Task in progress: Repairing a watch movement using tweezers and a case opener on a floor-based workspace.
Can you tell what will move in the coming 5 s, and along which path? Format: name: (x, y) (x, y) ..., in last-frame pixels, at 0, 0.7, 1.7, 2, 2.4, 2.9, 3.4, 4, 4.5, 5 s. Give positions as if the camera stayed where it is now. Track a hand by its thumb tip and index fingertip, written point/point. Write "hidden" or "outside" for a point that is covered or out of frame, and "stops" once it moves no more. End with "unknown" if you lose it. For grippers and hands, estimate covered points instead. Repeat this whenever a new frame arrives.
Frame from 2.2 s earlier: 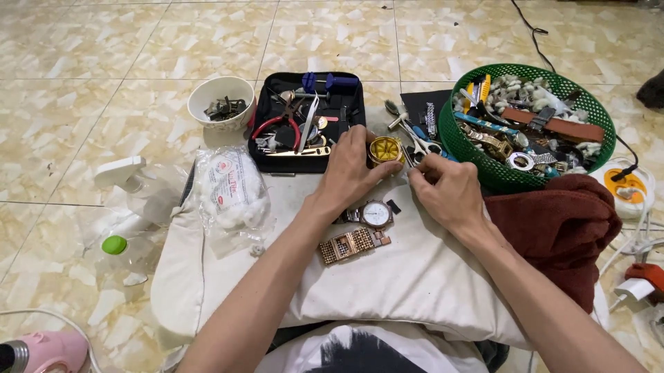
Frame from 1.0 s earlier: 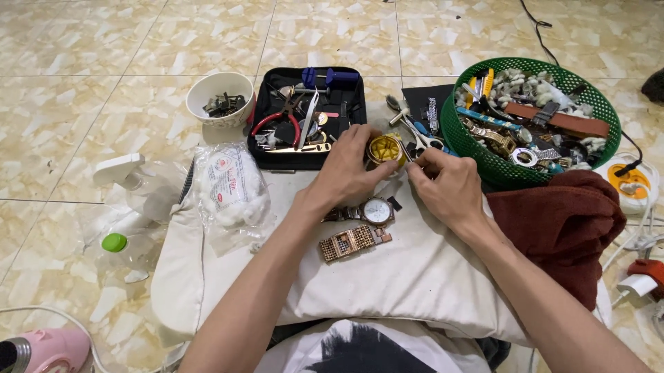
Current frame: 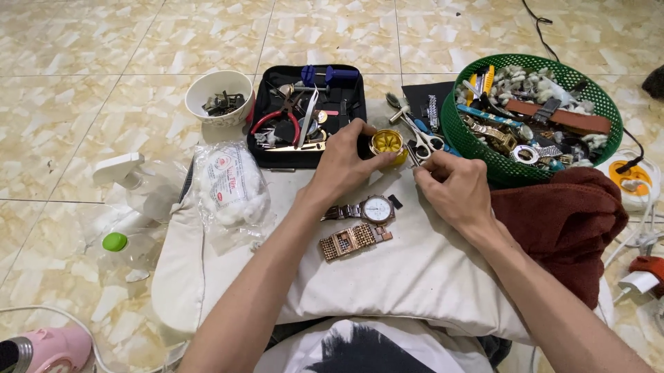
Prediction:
left hand: (396, 160)/(374, 136) (397, 157)/(379, 131) (408, 155)/(374, 135) (394, 156)/(371, 138) (390, 147)/(391, 131) (395, 147)/(387, 147) (394, 149)/(387, 148) (397, 157)/(384, 132) (395, 156)/(382, 134) (395, 161)/(375, 142)

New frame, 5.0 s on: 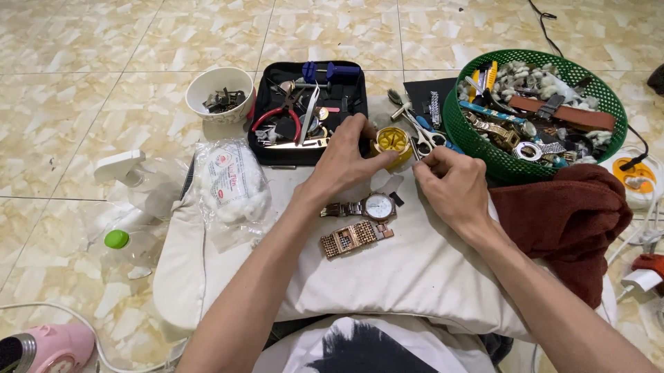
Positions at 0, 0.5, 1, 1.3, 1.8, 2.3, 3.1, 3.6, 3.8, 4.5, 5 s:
large gold watch case ring: (392, 141) (389, 142) (388, 141) (388, 141) (386, 133) (382, 129) (378, 132) (376, 130) (377, 130) (380, 134) (381, 139)
slim dark metal tweezers: (416, 153) (414, 159) (412, 157) (412, 153) (407, 154) (410, 140) (399, 136) (396, 141) (396, 132) (399, 140) (402, 144)
left hand: (395, 159)/(375, 139) (400, 164)/(383, 130) (401, 162)/(379, 133) (404, 160)/(379, 133) (402, 150)/(378, 119) (395, 149)/(377, 109) (392, 152)/(380, 106) (389, 152)/(376, 104) (390, 153)/(378, 104) (397, 147)/(387, 115) (398, 157)/(385, 108)
right hand: (423, 165)/(420, 167) (421, 172)/(416, 175) (417, 169)/(415, 172) (418, 166)/(414, 165) (413, 166)/(409, 166) (420, 145)/(415, 144) (405, 142)/(403, 142) (403, 148)/(401, 151) (402, 140)/(400, 142) (408, 148)/(404, 151) (407, 148)/(406, 152)

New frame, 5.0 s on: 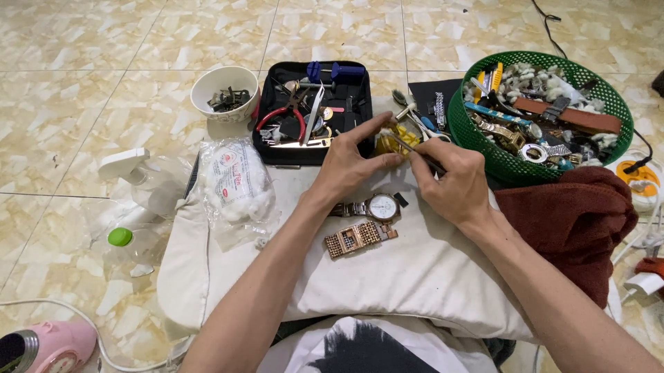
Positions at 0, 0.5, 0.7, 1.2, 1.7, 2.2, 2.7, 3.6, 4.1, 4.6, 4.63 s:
slim dark metal tweezers: (408, 145) (411, 138) (415, 141) (416, 142) (415, 145) (412, 141) (416, 160) (399, 153) (412, 139) (419, 159) (418, 161)
right hand: (413, 150)/(412, 153) (419, 145)/(416, 146) (421, 148)/(420, 149) (427, 149)/(423, 152) (425, 150)/(422, 155) (421, 148)/(421, 151) (427, 165)/(427, 169) (409, 153)/(407, 156) (419, 144)/(417, 147) (430, 167)/(430, 169) (430, 168)/(429, 169)

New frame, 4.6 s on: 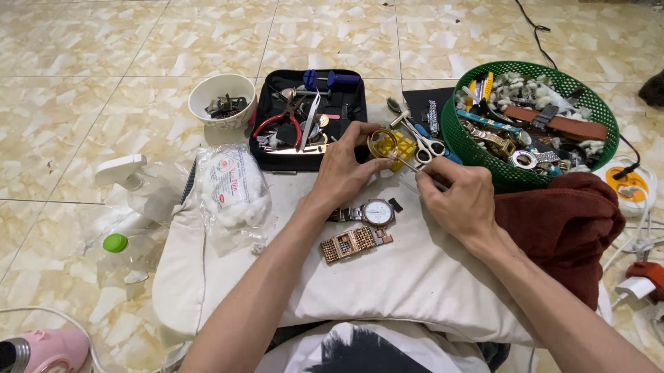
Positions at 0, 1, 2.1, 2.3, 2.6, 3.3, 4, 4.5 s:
large gold watch case ring: (382, 144) (383, 148) (385, 152) (381, 145) (416, 117) (472, 113) stops
slim dark metal tweezers: (412, 167) (395, 154) (402, 164) (419, 166) (433, 154) (439, 151) (429, 147) (429, 146)
bright silver tweezers: (309, 120) (309, 120) (309, 120) (309, 120) (309, 120) (309, 120) (299, 106) (282, 105)
left hand: (394, 164)/(380, 128) (398, 168)/(381, 132) (401, 168)/(382, 135) (398, 165)/(377, 132) (445, 137)/(412, 110) (441, 121)/(440, 106) (319, 133)/(319, 124) (319, 136)/(304, 121)
right hand: (423, 173)/(422, 175) (405, 159)/(404, 162) (404, 168)/(409, 177) (426, 163)/(427, 171) (434, 157)/(436, 159) (436, 158)/(439, 156) (434, 156)/(434, 157) (433, 156)/(433, 157)

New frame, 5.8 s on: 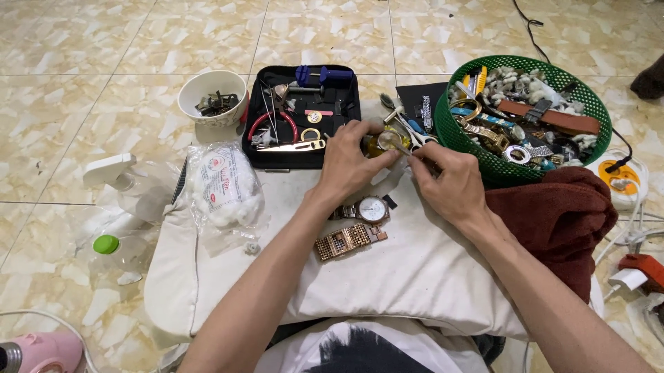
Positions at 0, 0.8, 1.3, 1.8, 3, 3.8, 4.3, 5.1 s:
slim dark metal tweezers: (406, 151) (412, 149) (401, 150) (404, 155) (401, 164) (407, 154) (392, 159) (406, 153)
yellow plastic holder block: (381, 146) (385, 152) (385, 156) (384, 163) stops
small round metal watch case: (388, 140) (382, 152) (381, 152) (378, 160) stops
left hand: (399, 155)/(384, 131) (391, 165)/(377, 143) (388, 164)/(375, 142) (388, 173)/(374, 147) (381, 174)/(373, 148) (380, 173)/(374, 147) (384, 174)/(374, 147) (375, 164)/(378, 152)
right hand: (414, 158)/(411, 159) (425, 154)/(418, 153) (414, 149)/(406, 150) (411, 154)/(409, 155) (414, 162)/(409, 166) (420, 154)/(416, 158) (403, 160)/(396, 163) (417, 157)/(411, 156)

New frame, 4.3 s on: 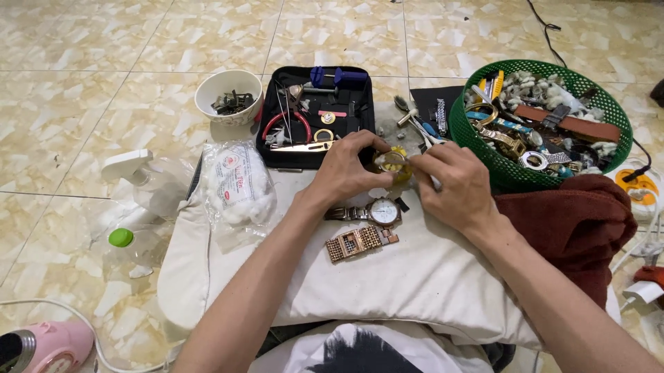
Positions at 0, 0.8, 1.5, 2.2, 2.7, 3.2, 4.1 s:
slim dark metal tweezers: (407, 162) (421, 156) (413, 162) (408, 165) (425, 166) (411, 166) (435, 151)
left hand: (398, 176)/(388, 150) (390, 166)/(392, 155) (392, 174)/(390, 146) (397, 174)/(390, 149) (398, 176)/(389, 151) (397, 175)/(390, 150) (389, 147)/(387, 149)
right hand: (418, 163)/(410, 166) (432, 160)/(427, 159) (422, 164)/(420, 162) (417, 166)/(412, 167) (432, 164)/(431, 167) (417, 165)/(413, 168) (445, 153)/(442, 151)

